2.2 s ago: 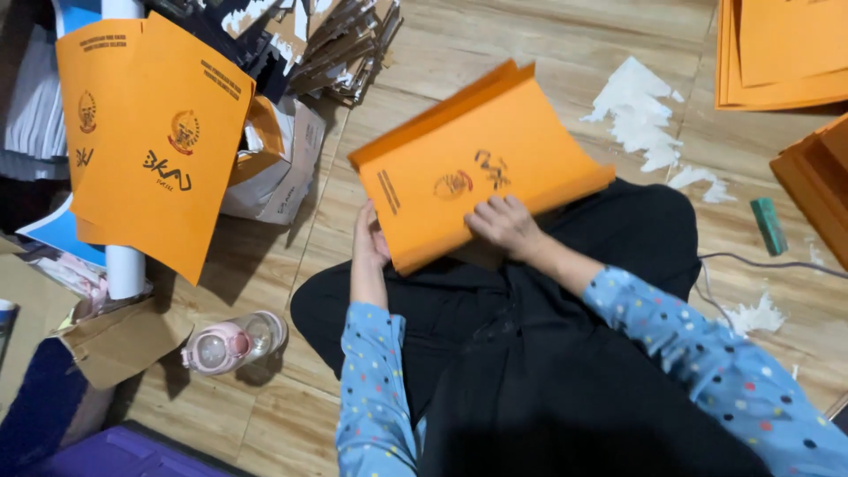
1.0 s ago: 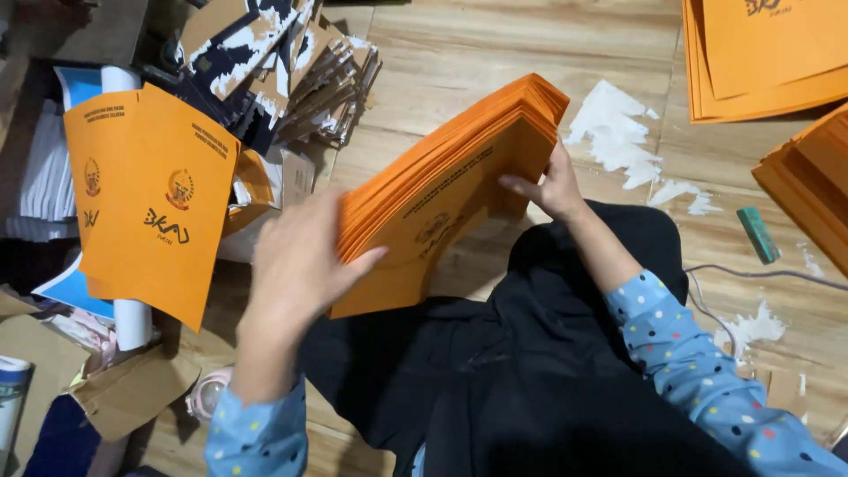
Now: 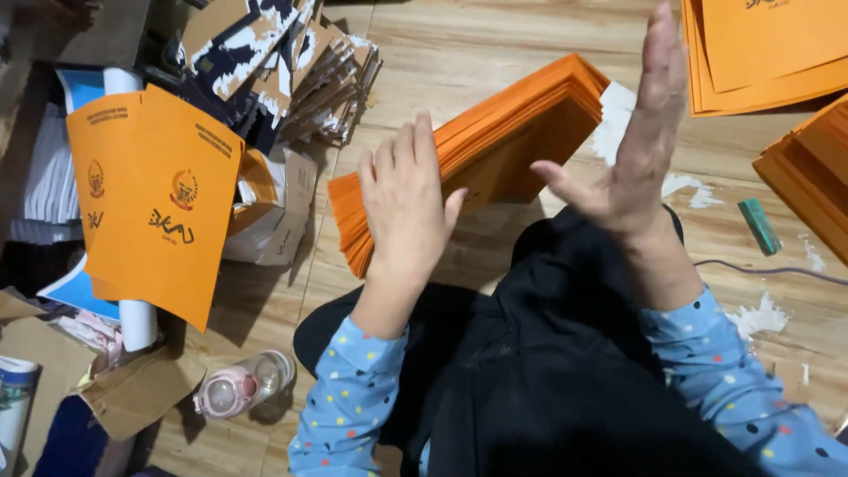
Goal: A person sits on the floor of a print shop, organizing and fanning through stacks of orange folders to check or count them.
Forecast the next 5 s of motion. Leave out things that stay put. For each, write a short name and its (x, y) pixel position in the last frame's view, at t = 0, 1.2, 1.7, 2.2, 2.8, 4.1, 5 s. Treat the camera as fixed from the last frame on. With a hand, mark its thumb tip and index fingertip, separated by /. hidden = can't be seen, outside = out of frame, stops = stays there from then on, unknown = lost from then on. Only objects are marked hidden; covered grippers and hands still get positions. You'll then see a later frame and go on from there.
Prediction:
stack of orange folders: (477, 146) (459, 171) (411, 178) (426, 166) (435, 156) (454, 180) (451, 181)
left hand: (462, 195)/(423, 117) (428, 256)/(327, 199) (431, 258)/(381, 247) (397, 267)/(427, 189) (480, 188)/(469, 190) (494, 202)/(480, 188) (493, 203)/(479, 189)
right hand: (523, 163)/(637, 48) (493, 142)/(500, 100) (420, 65)/(442, 78) (432, 66)/(414, 82) unknown

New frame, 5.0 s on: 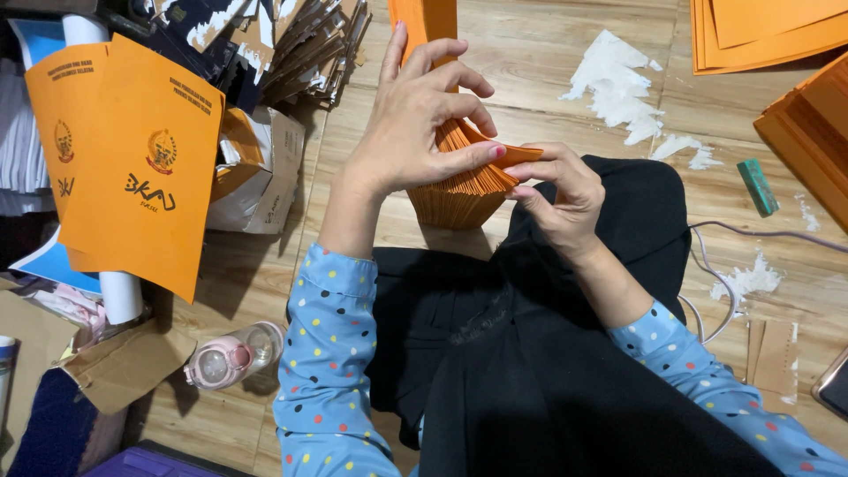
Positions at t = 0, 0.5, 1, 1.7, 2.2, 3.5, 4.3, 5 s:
left hand: (504, 150)/(487, 138) (505, 152)/(498, 124) (504, 151)/(500, 118) (506, 157)/(500, 118) (505, 156)/(500, 119) (503, 160)/(506, 105) stops
right hand: (509, 187)/(513, 171) (526, 172)/(519, 166) (498, 192)/(506, 169) (500, 191)/(509, 168) (499, 189)/(509, 168) (520, 177)/(525, 160) (492, 188)/(501, 174) (484, 198)/(504, 177)

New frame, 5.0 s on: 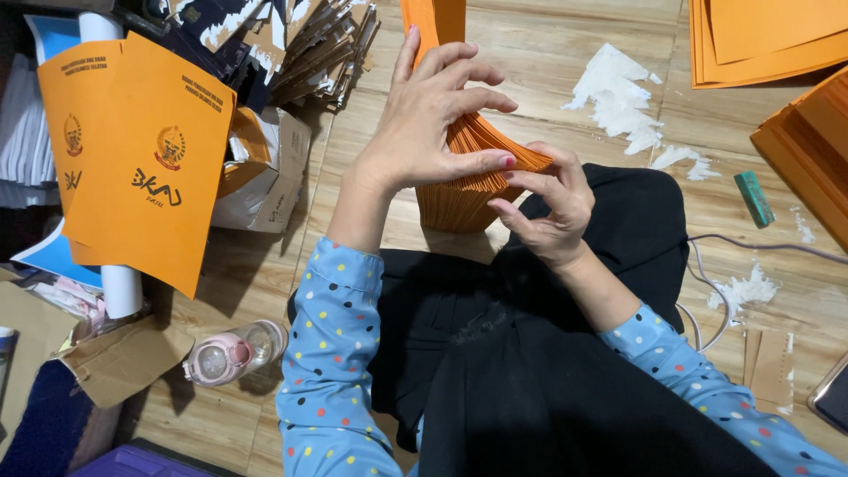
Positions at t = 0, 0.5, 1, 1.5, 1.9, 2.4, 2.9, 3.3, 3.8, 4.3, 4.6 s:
left hand: (511, 162)/(512, 113) (510, 163)/(513, 111) (511, 157)/(514, 111) (512, 157)/(513, 110) (511, 158)/(512, 111) (511, 161)/(511, 112) (509, 140)/(514, 110) (509, 142)/(513, 111) (510, 143)/(512, 111) (508, 136)/(515, 105) (503, 119)/(517, 91)
right hand: (490, 198)/(510, 178) (512, 179)/(529, 163) (486, 191)/(499, 180) (488, 188)/(498, 179) (493, 184)/(501, 179) (484, 186)/(502, 177) (508, 180)/(502, 172) (480, 188)/(490, 177) (479, 186)/(490, 177) (483, 181)/(498, 174) (498, 188)/(481, 176)

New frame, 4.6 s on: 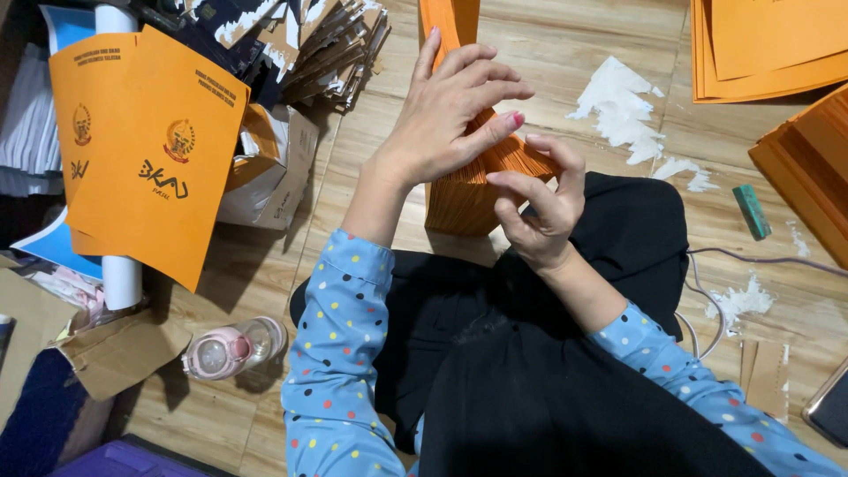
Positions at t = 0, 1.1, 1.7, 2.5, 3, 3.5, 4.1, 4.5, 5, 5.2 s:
left hand: (518, 120)/(531, 93) (523, 126)/(531, 99) (521, 125)/(531, 100) (522, 128)/(530, 100) (520, 121)/(530, 95) (516, 113)/(533, 71) stops
right hand: (509, 188)/(494, 175) (486, 184)/(495, 175) (485, 182)/(495, 175) (482, 180)/(495, 177) (494, 177)/(510, 166) (483, 187)/(492, 177) (481, 179)/(492, 175) (481, 179)/(492, 175) (480, 181)/(492, 175) (474, 181)/(491, 174)

